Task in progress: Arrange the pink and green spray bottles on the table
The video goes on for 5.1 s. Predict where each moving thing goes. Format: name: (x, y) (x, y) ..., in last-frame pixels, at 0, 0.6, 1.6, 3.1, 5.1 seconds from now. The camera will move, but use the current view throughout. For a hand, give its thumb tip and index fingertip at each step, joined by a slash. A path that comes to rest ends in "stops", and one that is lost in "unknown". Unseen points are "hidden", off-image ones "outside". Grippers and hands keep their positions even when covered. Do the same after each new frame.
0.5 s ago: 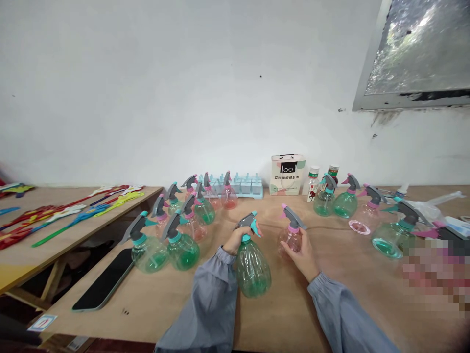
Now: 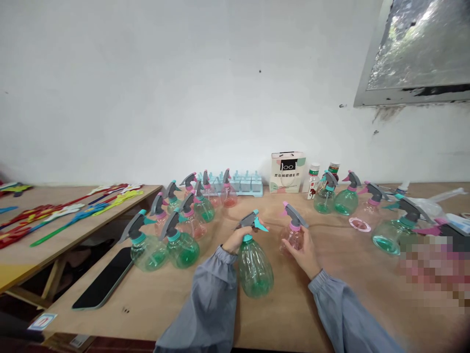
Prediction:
green spray bottle with teal trigger: (255, 263) (251, 257) (223, 207) stops
pink spray bottle: (294, 234) (295, 235) (293, 236) hidden (262, 260)
green spray bottle with teal trigger: (325, 197) (325, 197) (325, 197) (320, 201) (296, 234)
left hand: (255, 233)/(260, 226) (251, 223)/(255, 223) (228, 209)/(216, 204) unknown
right hand: (285, 239)/(296, 226) (284, 239)/(297, 226) (284, 240)/(296, 226) (317, 194)/(327, 193) (287, 241)/(300, 225)

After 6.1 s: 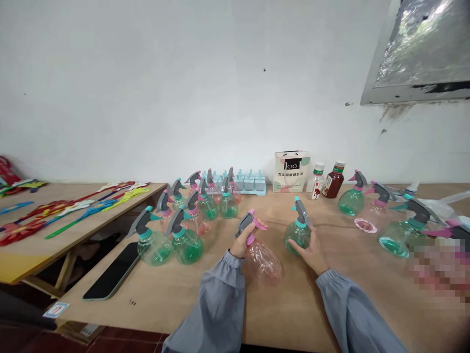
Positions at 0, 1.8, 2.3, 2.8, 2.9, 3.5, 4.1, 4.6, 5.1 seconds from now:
pink spray bottle: (262, 258) (225, 220) stops
green spray bottle with teal trigger: (298, 233) (274, 249) (264, 254) (256, 260) (257, 259) (261, 263) (259, 270) (263, 264) (218, 251)
pink spray bottle: (443, 266) (443, 266) (392, 267) (354, 267) (328, 252) (296, 235) stops
left hand: (254, 221)/(260, 226) (277, 230)/(268, 209) (264, 228)/(264, 214) (255, 226)/(259, 216) (255, 226)/(260, 216) (260, 222)/(262, 223) (255, 221)/(257, 226) (254, 220)/(256, 222) (227, 224)/(224, 229)
right hand: (290, 239)/(303, 222) (340, 246)/(342, 227) unknown

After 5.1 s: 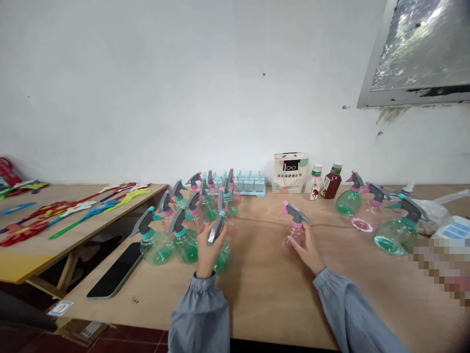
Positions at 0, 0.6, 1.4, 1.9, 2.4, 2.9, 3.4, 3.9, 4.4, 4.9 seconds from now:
pink spray bottle: (296, 235) (296, 236) (262, 247) (265, 252) (267, 263) (267, 266) (265, 261) (264, 252) (258, 226) (254, 197)
green spray bottle with teal trigger: (397, 233) (397, 233) (401, 228) (369, 229) (337, 231) (304, 232) stops
left hand: (228, 224)/(225, 228) (232, 232)/(208, 229) (261, 221)/(263, 214) (263, 221)/(265, 213) (269, 224)/(271, 224) (264, 223)/(269, 226) (261, 216)/(266, 226) (266, 218)/(266, 223) (268, 229)/(247, 212) (259, 208)/(248, 196)
right hand: (290, 236)/(297, 222) (288, 237)/(298, 223) (383, 214)/(437, 218) unknown

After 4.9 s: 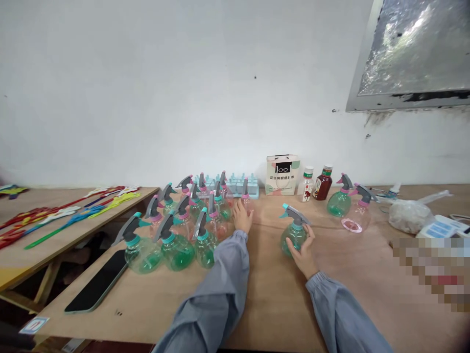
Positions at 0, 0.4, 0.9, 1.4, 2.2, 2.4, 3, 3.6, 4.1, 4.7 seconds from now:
green spray bottle with teal trigger: (295, 236) (293, 234) (279, 235) (264, 249) (257, 264) (257, 263) (254, 258) (257, 259) (243, 242) (241, 219)
pink spray bottle: (358, 213) (358, 213) (358, 213) (359, 209) (292, 234) stops
left hand: (251, 211)/(240, 199) (249, 198)/(237, 189) (288, 232)/(273, 206) (271, 234)/(268, 216) (257, 221)/(258, 230) (258, 224)/(260, 223) (251, 219)/(252, 224) (260, 224)/(264, 226) (255, 219)/(245, 210) (246, 220)/(235, 214)
right hand: (288, 239)/(305, 225) (285, 240)/(302, 226) (275, 247)/(281, 227) (344, 207)/(373, 207) (281, 242)/(298, 225) stops

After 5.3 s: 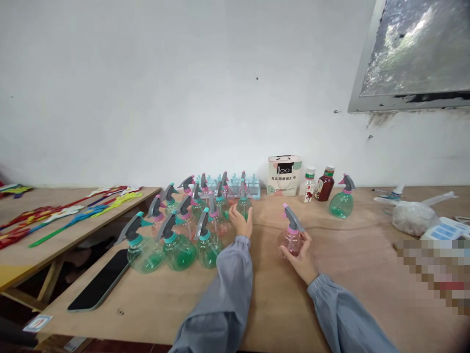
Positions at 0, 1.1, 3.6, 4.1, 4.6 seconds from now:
pink spray bottle: (292, 238) (259, 253) (258, 255) (241, 235) (244, 231)
green spray bottle with pink trigger: (342, 201) hidden (295, 241) stops
left hand: (250, 207)/(238, 203) (264, 230)/(262, 220) (251, 225)/(253, 227) (249, 223)/(243, 216) (252, 237)/(240, 228)

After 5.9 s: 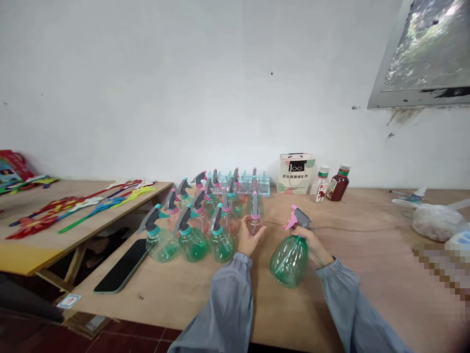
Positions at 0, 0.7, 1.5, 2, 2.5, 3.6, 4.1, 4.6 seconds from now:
green spray bottle with teal trigger: (256, 199) (256, 199) (256, 199) (256, 199) (256, 199) (256, 201) (258, 215) (258, 216)
pink spray bottle: (254, 222) (255, 222) (254, 222) (258, 223) (260, 228) (296, 258) (293, 263) (295, 265)
green spray bottle with pink trigger: (290, 257) (291, 254) (358, 236) hidden hidden (356, 201) stops
left hand: (263, 228)/(251, 216) (263, 228)/(251, 217) (264, 229)/(251, 217) (267, 231)/(255, 219) (270, 236)/(258, 220) (266, 207)/(249, 196) (265, 224)/(250, 209) (263, 226)/(249, 210)
right hand: (291, 232)/(288, 228) (290, 230)/(289, 229) (353, 216)/(358, 215) unknown

